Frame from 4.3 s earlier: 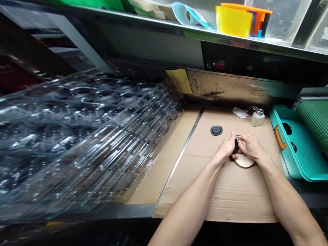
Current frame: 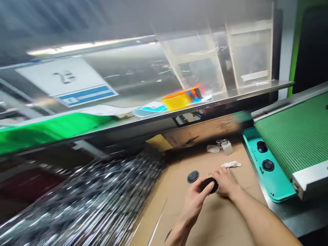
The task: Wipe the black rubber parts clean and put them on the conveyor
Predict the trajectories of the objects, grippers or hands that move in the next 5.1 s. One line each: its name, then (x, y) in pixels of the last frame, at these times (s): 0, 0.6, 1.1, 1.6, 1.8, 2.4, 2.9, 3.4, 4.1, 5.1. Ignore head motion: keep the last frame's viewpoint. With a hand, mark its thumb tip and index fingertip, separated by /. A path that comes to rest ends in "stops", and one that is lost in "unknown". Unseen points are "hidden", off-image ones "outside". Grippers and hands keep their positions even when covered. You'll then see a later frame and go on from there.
black round rubber part: (169, 235) (169, 235) (192, 215) (173, 197) stops
black round rubber part: (209, 185) (193, 174) (190, 169) (198, 166) (205, 175) (209, 174) (207, 175) (205, 178) (205, 173) (213, 171)
cream half-round sponge: hidden (215, 177) (215, 177) (215, 175) (212, 168) (198, 175) (199, 176) (199, 179) (201, 179) (199, 181)
left hand: (215, 181)/(214, 177) (193, 171)/(197, 166) (195, 210)/(202, 201) (195, 166)/(197, 165) (203, 170)/(206, 168) (200, 167)/(211, 165) (202, 169)/(210, 166) (202, 169)/(208, 166) (196, 168)/(203, 165) (205, 166)/(213, 162)

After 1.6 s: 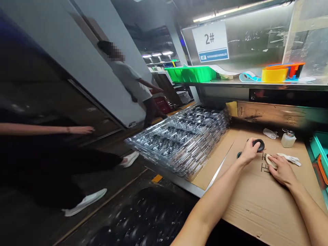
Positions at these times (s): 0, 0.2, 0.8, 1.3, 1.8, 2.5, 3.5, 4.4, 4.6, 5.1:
black round rubber part: (259, 145) (261, 155) (263, 156) (260, 156) (259, 158) (261, 154) (265, 156) (262, 156) (254, 150) (259, 152)
cream half-round sponge: (270, 161) (275, 153) (261, 151) (258, 152) (261, 154) (265, 156) (260, 157) (267, 150) (268, 160) (268, 161)
white cloth rag: (290, 159) (290, 159) (290, 159) (290, 159) (290, 159) (290, 159) (290, 159) (290, 159) (290, 159) (279, 151)
left hand: (261, 143)/(259, 143) (265, 150)/(265, 150) (260, 146)/(270, 150) (259, 148)/(268, 150) (261, 148)/(268, 149) (257, 145)/(263, 146) (261, 147)/(269, 148) (259, 148)/(265, 149) (248, 144)/(256, 144) (255, 146)/(263, 146)
right hand: (270, 164)/(268, 157) (272, 159)/(273, 152) (260, 161)/(264, 152) (260, 159)/(261, 152) (262, 158)/(261, 151) (265, 160)/(267, 151) (264, 157)/(267, 156) (270, 152)/(271, 149) (276, 153)/(275, 155) (278, 152)/(277, 154)

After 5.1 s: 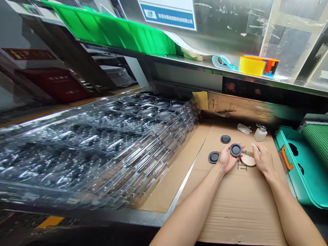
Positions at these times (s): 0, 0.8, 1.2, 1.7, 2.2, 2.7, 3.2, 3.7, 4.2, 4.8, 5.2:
black round rubber part: (236, 150) (235, 149) (241, 155) (238, 156) (238, 159) (240, 162) (240, 163) (239, 166) (240, 166) (240, 168) (242, 170)
white cloth rag: (255, 147) (250, 154) (249, 153) (254, 153) (247, 157) stops
left hand: (232, 144)/(240, 143) (231, 143)/(238, 142) (240, 145)/(246, 149) (234, 144)/(244, 151) (236, 147)/(245, 155) (239, 146)/(245, 162) (240, 146)/(245, 164) (244, 147)/(245, 167) (244, 147)/(245, 168) (244, 147)/(246, 169) (246, 150)/(245, 172)
right hand: (255, 148)/(253, 149) (247, 152)/(247, 152) (247, 153)/(245, 149) (251, 150)/(250, 150) (244, 156)/(243, 157) (245, 159)/(244, 160) (245, 158)/(243, 161) (245, 159)/(242, 160) (247, 162)/(245, 166) (246, 161)/(243, 165) (246, 163)/(245, 167)

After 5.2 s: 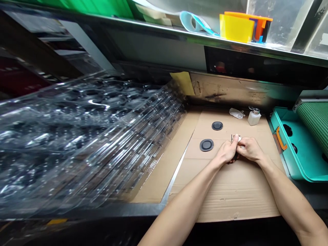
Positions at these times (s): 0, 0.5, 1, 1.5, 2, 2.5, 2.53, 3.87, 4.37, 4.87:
black round rubber part: (235, 155) (228, 142) (227, 141) (229, 137) (230, 137) (232, 139) (232, 139) (238, 139) (237, 139) (216, 124)
cream half-round sponge: (243, 143) (243, 143) (242, 143) (234, 136) (238, 137) (235, 146) (235, 147) (244, 138) (243, 138) (241, 139)
white cloth rag: (239, 139) (252, 142) (263, 146) stops
left hand: (238, 134)/(239, 157) (220, 128)/(236, 141) (216, 128)/(233, 137) (226, 130)/(234, 129) (226, 131)/(233, 129) (230, 133)/(237, 132) (230, 133)/(237, 132) (245, 146)/(233, 123) (243, 143)/(237, 128) (215, 120)/(216, 120)
right hand: (240, 147)/(239, 151) (248, 139)/(246, 142) (241, 148)/(240, 141) (231, 143)/(230, 136) (238, 142)/(240, 130) (235, 143)/(233, 143) (236, 143)/(234, 143) (243, 138)/(244, 137) stops

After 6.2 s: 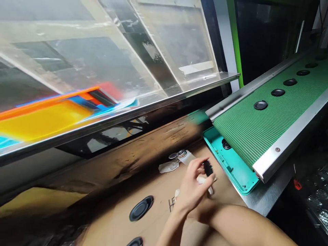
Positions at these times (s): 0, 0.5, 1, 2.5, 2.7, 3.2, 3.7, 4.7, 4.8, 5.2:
black round rubber part: (208, 168) (160, 210) (166, 204) (168, 201) (169, 202) (169, 201) (168, 199) (152, 207) (150, 208) (164, 207)
cream half-round sponge: hidden (182, 180) (174, 189) (181, 193) (181, 193) (181, 191) (173, 189) (187, 194) (187, 194) hidden
white cloth rag: (205, 183) (205, 183) (205, 183) (205, 183) (205, 183) (205, 183) (205, 183) (192, 177) (195, 180) (161, 202)
left hand: (213, 174)/(211, 159) (158, 202)/(165, 199) (157, 198)/(167, 190) (159, 196)/(169, 191) (160, 196)/(168, 192) (162, 196)/(168, 193) (162, 196)/(169, 192) (139, 210)/(145, 200) (136, 209)/(142, 201) (152, 201)/(164, 195)

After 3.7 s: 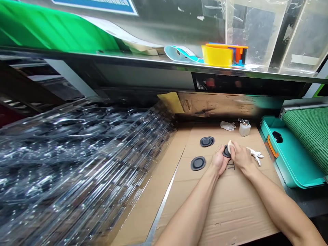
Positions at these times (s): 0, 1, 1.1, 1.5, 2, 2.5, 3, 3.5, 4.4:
black round rubber part: (227, 151) (218, 149) (217, 148) (228, 154) (230, 155) (228, 158) (231, 161) (231, 163) (233, 165)
cream half-round sponge: (230, 146) (237, 157) (237, 157) hidden hidden hidden hidden hidden hidden
white cloth rag: (256, 155) (250, 147) (249, 151) (237, 148) (238, 150) (232, 151) (231, 151) (234, 153) (235, 155)
left hand: (224, 146)/(230, 146) (212, 145)/(217, 141) (212, 143)/(217, 140) (223, 144)/(233, 145) (229, 145)/(235, 151) (225, 145)/(234, 157) (230, 146)/(236, 161) (232, 147)/(236, 161) (236, 149)/(236, 166)
right hand: (231, 149)/(231, 144) (248, 148)/(248, 148) (249, 150)/(249, 150) (236, 148)/(233, 147) (235, 150)/(234, 151) (234, 153)/(232, 154) (235, 155)/(235, 158) (237, 156)/(236, 160) (238, 159)/(240, 164)

